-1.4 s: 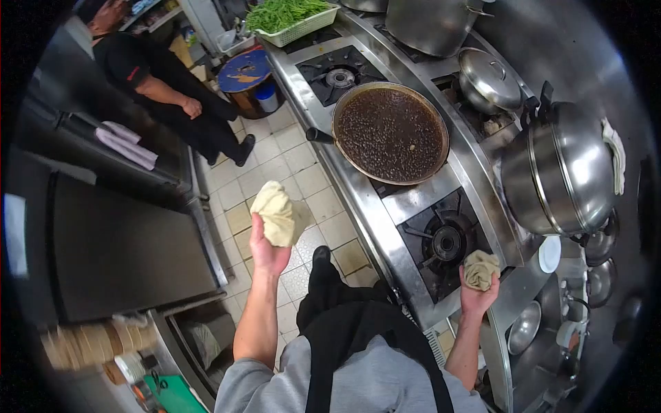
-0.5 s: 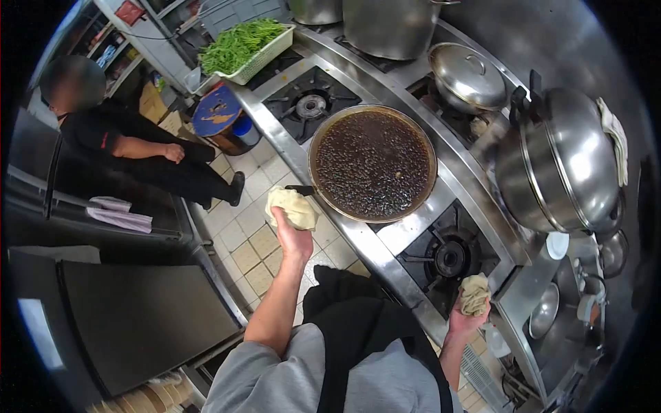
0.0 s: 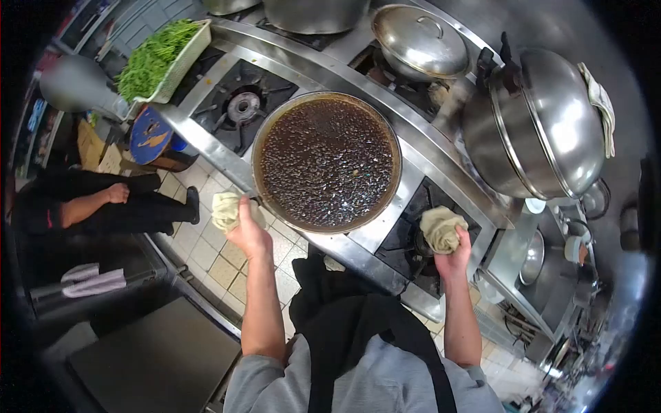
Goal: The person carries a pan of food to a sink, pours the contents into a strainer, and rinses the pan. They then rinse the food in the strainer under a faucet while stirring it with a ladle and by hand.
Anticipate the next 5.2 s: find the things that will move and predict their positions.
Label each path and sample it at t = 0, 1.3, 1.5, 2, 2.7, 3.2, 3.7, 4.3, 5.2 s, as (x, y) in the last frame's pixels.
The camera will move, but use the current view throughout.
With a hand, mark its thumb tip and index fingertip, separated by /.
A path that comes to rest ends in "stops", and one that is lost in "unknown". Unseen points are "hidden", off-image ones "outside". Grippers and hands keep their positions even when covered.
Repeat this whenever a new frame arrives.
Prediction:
large wok of dark beans: (326, 162) (326, 166) (325, 168) (325, 168) (323, 172) (326, 180) (368, 207) (436, 264) (487, 282)
pale yellow cloth: (231, 212) (221, 174) (222, 174) (221, 175) (221, 167) (221, 167) (266, 170) (397, 248) (490, 293)
beige cloth: (441, 229) (431, 194) (407, 189) (402, 187) (401, 189) (405, 206) (439, 259) (488, 314) (524, 318)
left hand: (243, 198)/(232, 196) (230, 166)/(225, 161) (230, 166)/(226, 160) (230, 164)/(226, 159) (229, 164)/(226, 155) (225, 165)/(225, 156) (275, 165)/(272, 149) (409, 250)/(407, 226) (498, 293)/(497, 277)
right hand: (459, 226)/(448, 212) (432, 190)/(437, 177) (402, 187)/(408, 172) (395, 180)/(404, 169) (392, 187)/(397, 181) (394, 206)/(400, 198) (433, 263)/(441, 257) (485, 321)/(492, 312) (524, 326)/(528, 319)

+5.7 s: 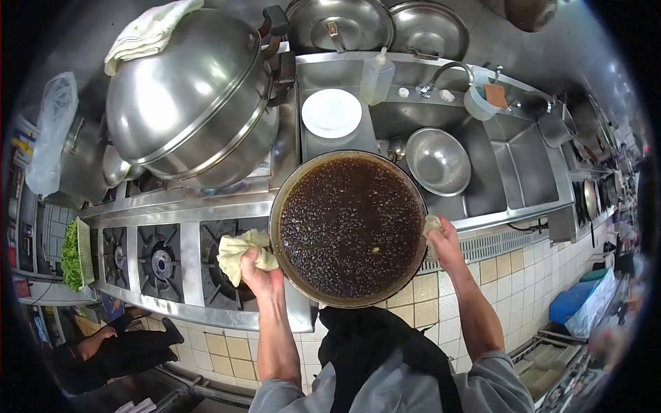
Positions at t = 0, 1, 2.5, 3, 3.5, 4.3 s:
large wok of dark beans: (348, 228) (367, 202) (331, 208) (345, 210) stops
pale yellow cloth: (244, 254) (291, 272) (282, 281) (286, 278) stops
beige cloth: (432, 226) (424, 178) (564, 203) (570, 190) stops
round metal strainer bowl: (438, 162) (438, 162) (438, 162) (438, 162) (438, 162) (410, 189)
left hand: (254, 250)/(247, 237) (300, 265)/(287, 256) (283, 270)/(270, 260) (287, 271)/(278, 263) stops
right hand: (429, 232)/(427, 220) (426, 170)/(416, 165) (572, 199)/(570, 202) (500, 186)/(497, 178) (460, 184)/(467, 184) (438, 195)/(439, 193)

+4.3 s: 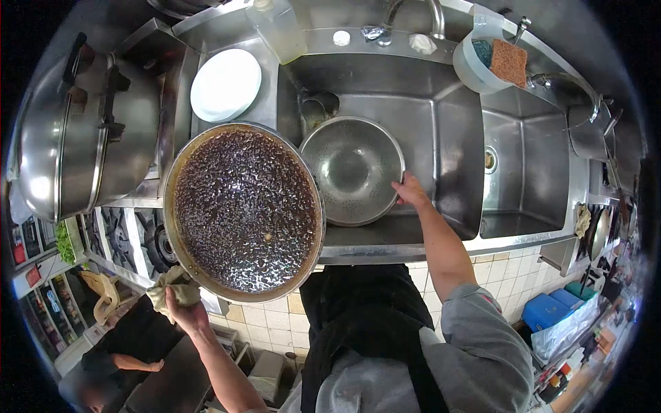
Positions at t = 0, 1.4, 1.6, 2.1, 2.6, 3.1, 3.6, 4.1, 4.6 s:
pale yellow cloth: (171, 290) (161, 276) (161, 277) (161, 283) (162, 281) stops
long metal spatula with black handle: hidden hidden hidden (319, 126) (308, 108) (323, 66) (395, 172) (370, 182) (374, 184)
left hand: (165, 291)/(166, 276) (162, 273)/(159, 261) (163, 276)/(159, 264) (160, 285)/(157, 275) (159, 282)/(156, 271) (160, 276)/(158, 264) stops
right hand: (392, 182)/(398, 176) (389, 138)/(391, 132) (351, 108)/(353, 104) (320, 109)/(326, 105) (311, 82)/(312, 80) (357, 60)/(346, 47) (360, 142)/(363, 140) (357, 171)/(353, 154) (399, 203)/(394, 188)

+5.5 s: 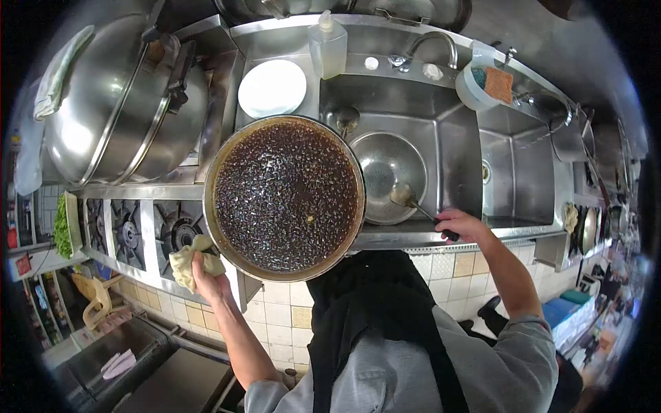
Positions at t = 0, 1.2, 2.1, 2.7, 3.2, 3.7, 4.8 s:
pale yellow cloth: (193, 261) (192, 258) (188, 253) (184, 252) (182, 250) (186, 248) (176, 247)
long metal spatula with black handle: (419, 209) (435, 180) (430, 190) (358, 222) (340, 247) (371, 237) (416, 200)
left hand: (197, 254)/(193, 246) (198, 250)/(192, 240) (193, 244)/(189, 235) (191, 242)/(184, 232) (189, 242)/(182, 231) (190, 239)/(188, 232) (179, 233)/(177, 228)
right hand: (438, 228)/(435, 221) (449, 248)/(453, 228) (449, 258)/(438, 266) (404, 290)/(404, 272) (397, 295)/(397, 274) (413, 296)/(416, 276) (430, 254)/(426, 255)

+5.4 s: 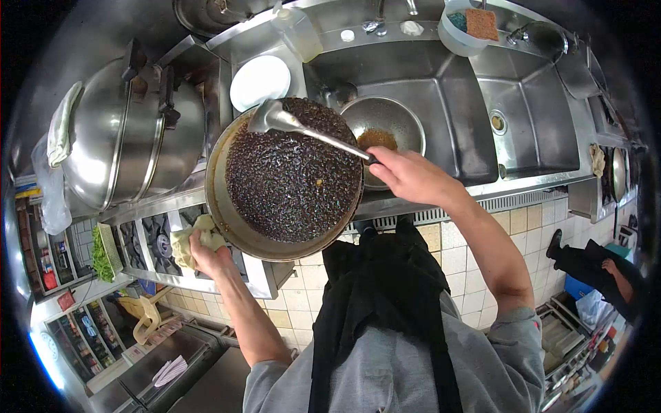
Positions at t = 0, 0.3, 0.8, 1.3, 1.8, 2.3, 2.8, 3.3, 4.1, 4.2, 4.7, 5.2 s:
long metal spatula with black handle: (312, 133) (333, 136) (383, 150) (335, 142) (394, 155) (327, 151) (410, 148) (383, 193) (367, 230) (376, 218) (396, 190) (381, 218)
right hand: (379, 168)/(376, 154) (394, 175)/(391, 161) (444, 204)/(441, 187) (393, 181)/(387, 163) (459, 210)/(453, 186) (390, 189)/(381, 169) (464, 216)/(460, 191) (452, 239)/(444, 216) (453, 251)/(438, 236) (461, 244)/(446, 229) (480, 235)/(468, 216) (466, 245)/(452, 229)

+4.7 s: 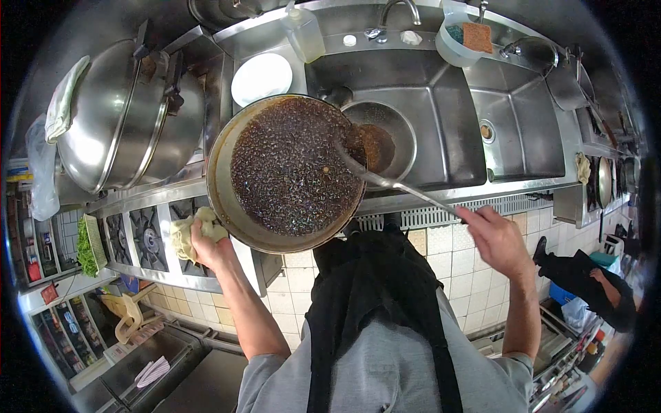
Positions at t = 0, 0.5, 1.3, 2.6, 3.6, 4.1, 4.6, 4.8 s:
large wok of dark beans: (286, 173) (285, 173) (285, 174) (287, 173) (287, 171) (288, 171) (295, 169) (299, 169)
pale yellow cloth: (195, 233) (192, 230) (193, 232) (191, 229) (189, 227) (187, 223) (187, 218) (188, 214)
long metal spatula with black handle: (393, 185) (378, 212) (330, 126) (367, 217) (438, 167) (431, 168) (439, 167) (442, 167)
left hand: (197, 218)/(191, 215) (196, 217)/(190, 213) (196, 216)/(191, 212) (195, 215)/(191, 212) (191, 212)/(186, 208) (192, 209)/(187, 205) (192, 201)/(188, 197) (193, 198)/(186, 194)
right hand: (473, 227)/(461, 210) (459, 238)/(445, 223) (385, 158)/(377, 138) (440, 240)/(427, 224) (481, 225)/(479, 204) (471, 224)/(470, 204) (472, 225)/(472, 205) (474, 227)/(475, 208)

